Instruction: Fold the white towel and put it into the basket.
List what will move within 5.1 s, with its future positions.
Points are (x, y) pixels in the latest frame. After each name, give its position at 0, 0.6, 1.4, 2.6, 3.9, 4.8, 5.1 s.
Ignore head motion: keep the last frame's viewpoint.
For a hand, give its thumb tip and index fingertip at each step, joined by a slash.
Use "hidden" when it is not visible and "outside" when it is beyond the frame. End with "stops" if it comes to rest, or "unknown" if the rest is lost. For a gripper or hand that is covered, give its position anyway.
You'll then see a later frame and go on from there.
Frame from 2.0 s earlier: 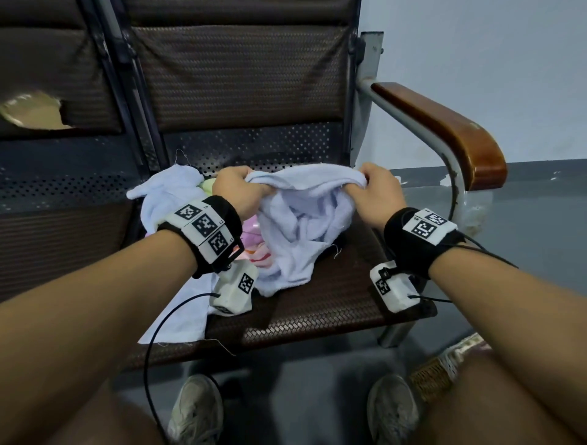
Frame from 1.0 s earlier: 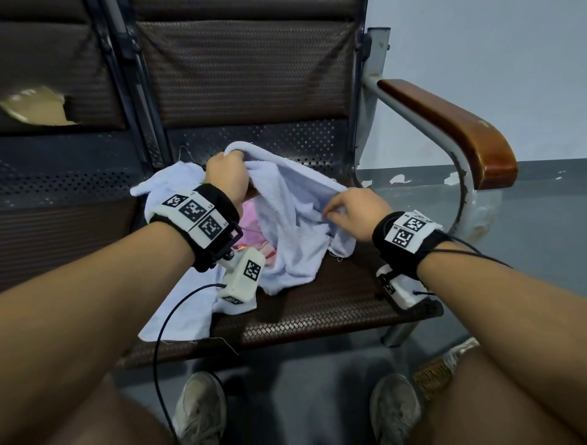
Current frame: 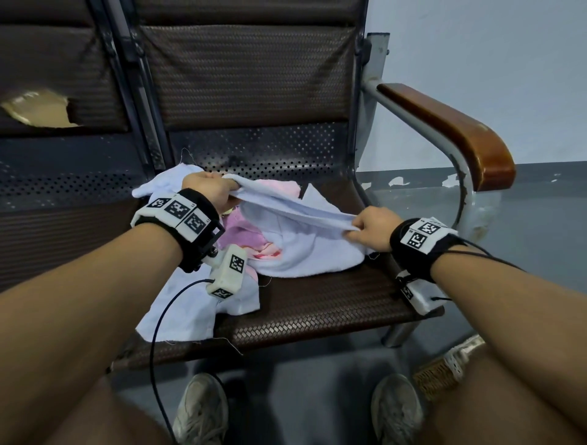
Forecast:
white towel: (298, 229) (299, 226) (298, 224) (330, 142) (353, 208) (332, 262) (324, 244)
left hand: (237, 188)/(233, 179) (226, 206)/(233, 199) (210, 194)/(216, 183) outside/(195, 46) (328, 97)/(321, 94) (295, 269)/(299, 261) (289, 214)/(290, 221)
right hand: (344, 234)/(366, 241) (360, 220)/(357, 221) (379, 217)/(367, 219) (445, 54)/(456, 78) (385, 126)/(395, 130) (372, 257)/(368, 266) (364, 220)/(359, 221)

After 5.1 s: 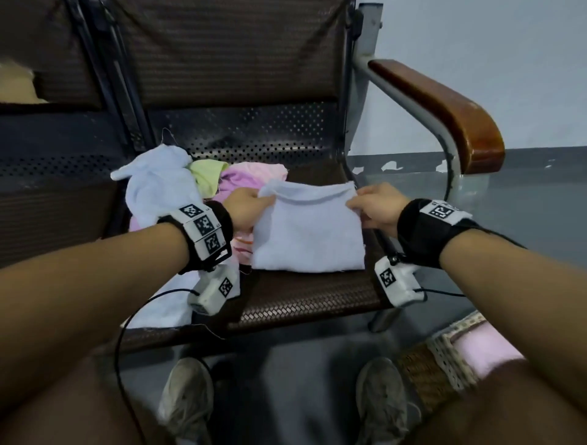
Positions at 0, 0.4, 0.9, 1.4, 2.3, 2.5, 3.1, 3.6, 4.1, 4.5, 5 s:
white towel: (308, 229) (310, 222) (307, 215) (320, 241) (316, 240) (330, 248) outside (544, 411) (581, 427) hidden hidden
white towel: (160, 197) (160, 197) (160, 197) (160, 197) (160, 197) (160, 197) (160, 197) (160, 197) (160, 197) (160, 197) (148, 207)
left hand: (272, 198)/(273, 205) (279, 207)/(279, 199) (270, 236)/(273, 233) (275, 213)/(270, 222) (329, 184)/(324, 177) (359, 177)/(340, 164) (551, 352)/(535, 337) (521, 395)/(498, 382) (539, 358)/(529, 359) (368, 230)/(364, 229) (200, 258)/(183, 230)
right hand: (350, 204)/(345, 205) (335, 193)/(332, 189) (345, 227)/(345, 233) (351, 232)/(352, 225) (317, 200)/(320, 179) (354, 194)/(347, 195) outside (563, 393)/(554, 395) (561, 341)/(557, 350) (363, 230)/(359, 238) (246, 248)/(247, 251)

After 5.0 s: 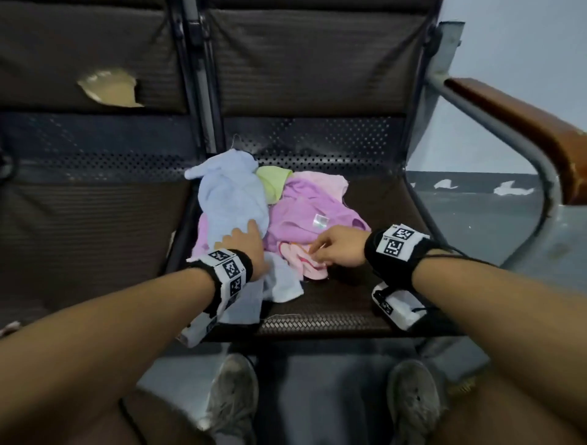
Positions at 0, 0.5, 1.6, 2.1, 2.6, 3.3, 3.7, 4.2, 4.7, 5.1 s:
white towel: (232, 209) (258, 224) (383, 232) (380, 237) (372, 226) (363, 229) (354, 224) (339, 228) (344, 228) (350, 230)
left hand: (267, 261)/(252, 232) (302, 213)/(296, 226) (375, 196)/(363, 202) (342, 199)/(334, 211) (326, 155)/(323, 149) (377, 156)/(378, 161) (306, 157)/(315, 176) (274, 160)/(281, 160) (263, 151)/(277, 143) (259, 153)/(273, 146)
right hand: (314, 256)/(313, 259) (287, 200)/(287, 225) (445, 168)/(435, 166) (442, 173)/(446, 190) (435, 202)/(428, 216) (354, 214)/(362, 228) (406, 162)/(407, 179) (395, 211)/(408, 231) (397, 222)/(408, 220) (408, 185)/(417, 210)

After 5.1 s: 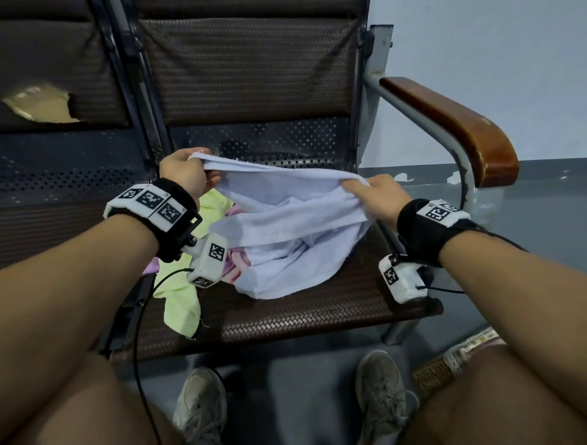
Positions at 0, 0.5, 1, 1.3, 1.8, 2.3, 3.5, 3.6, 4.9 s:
white towel: (292, 229) (292, 232) (292, 221) (280, 171) (295, 169) (300, 189) (335, 143) (333, 188) (326, 244)
left hand: (196, 161)/(210, 152) (200, 169)/(209, 166) (210, 155)/(205, 163) (162, 71)/(162, 106) (159, 29)/(171, 69) (339, 73)/(344, 103) (301, 119)/(297, 116) (300, 176)/(306, 171) (309, 289)/(310, 249)
right hand: (345, 181)/(356, 204) (347, 196)/(360, 215) (358, 175)/(376, 192) (402, 109)/(382, 126) (391, 39)/(400, 82) (320, 66)/(313, 98) (395, 92)/(383, 110) (378, 158)/(368, 170) (355, 279)/(343, 240)

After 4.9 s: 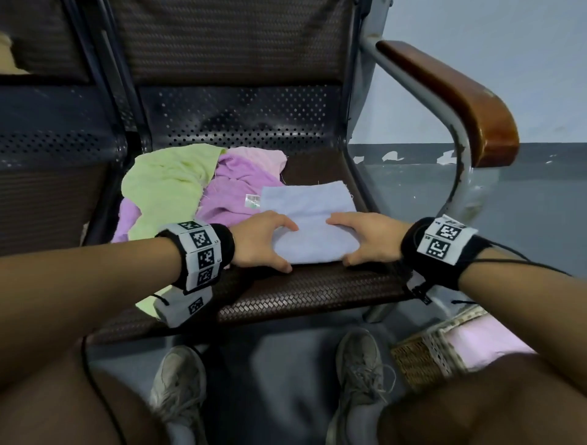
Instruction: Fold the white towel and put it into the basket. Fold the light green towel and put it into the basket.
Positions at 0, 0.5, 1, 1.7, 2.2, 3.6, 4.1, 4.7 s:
white towel: (310, 223) (316, 233) (328, 234) (300, 211) (392, 251) outside hidden hidden
light green towel: (170, 191) (170, 191) (170, 191) (170, 191) (170, 191) (170, 191) (170, 191) (154, 189)
left hand: (291, 270)/(294, 228) (276, 211)/(273, 221) (303, 252)/(305, 213) (284, 160)/(262, 162) (399, 256)/(390, 248) (582, 406)/(562, 401) (399, 223)/(394, 228) (191, 246)/(168, 219)
right hand: (340, 260)/(329, 219) (343, 224)/(351, 215) (342, 217)/(350, 206) (301, 203)/(297, 191) (418, 195)/(405, 198) outside (388, 220)/(388, 227) (234, 235)/(237, 234)

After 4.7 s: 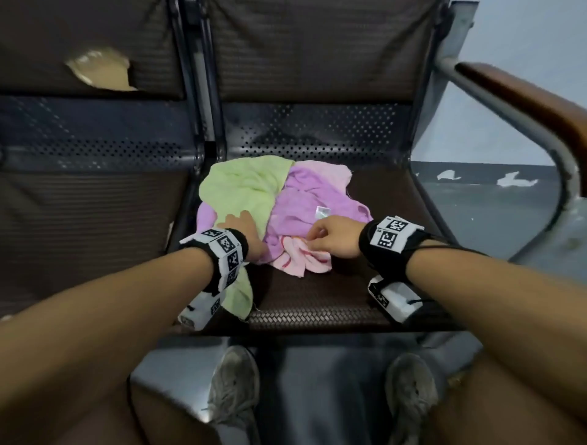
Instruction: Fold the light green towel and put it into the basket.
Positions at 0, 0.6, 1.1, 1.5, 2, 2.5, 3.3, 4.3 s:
light green towel: (243, 197) (300, 243) (384, 252) (388, 248) (375, 255) (376, 248) (384, 256) (385, 232)
left hand: (265, 252)/(245, 225) (341, 206)/(339, 223) (349, 215)/(339, 206) (376, 186)/(351, 188) (365, 194)/(358, 189) (349, 194)/(333, 196) (387, 193)/(370, 205) (375, 151)/(362, 174)
right hand: (309, 245)/(309, 244) (330, 192)/(322, 195) (401, 189)/(396, 192) (445, 185)/(430, 192) (366, 213)/(363, 191) (407, 182)/(400, 187) (385, 177)/(381, 174) (411, 183)/(415, 185)

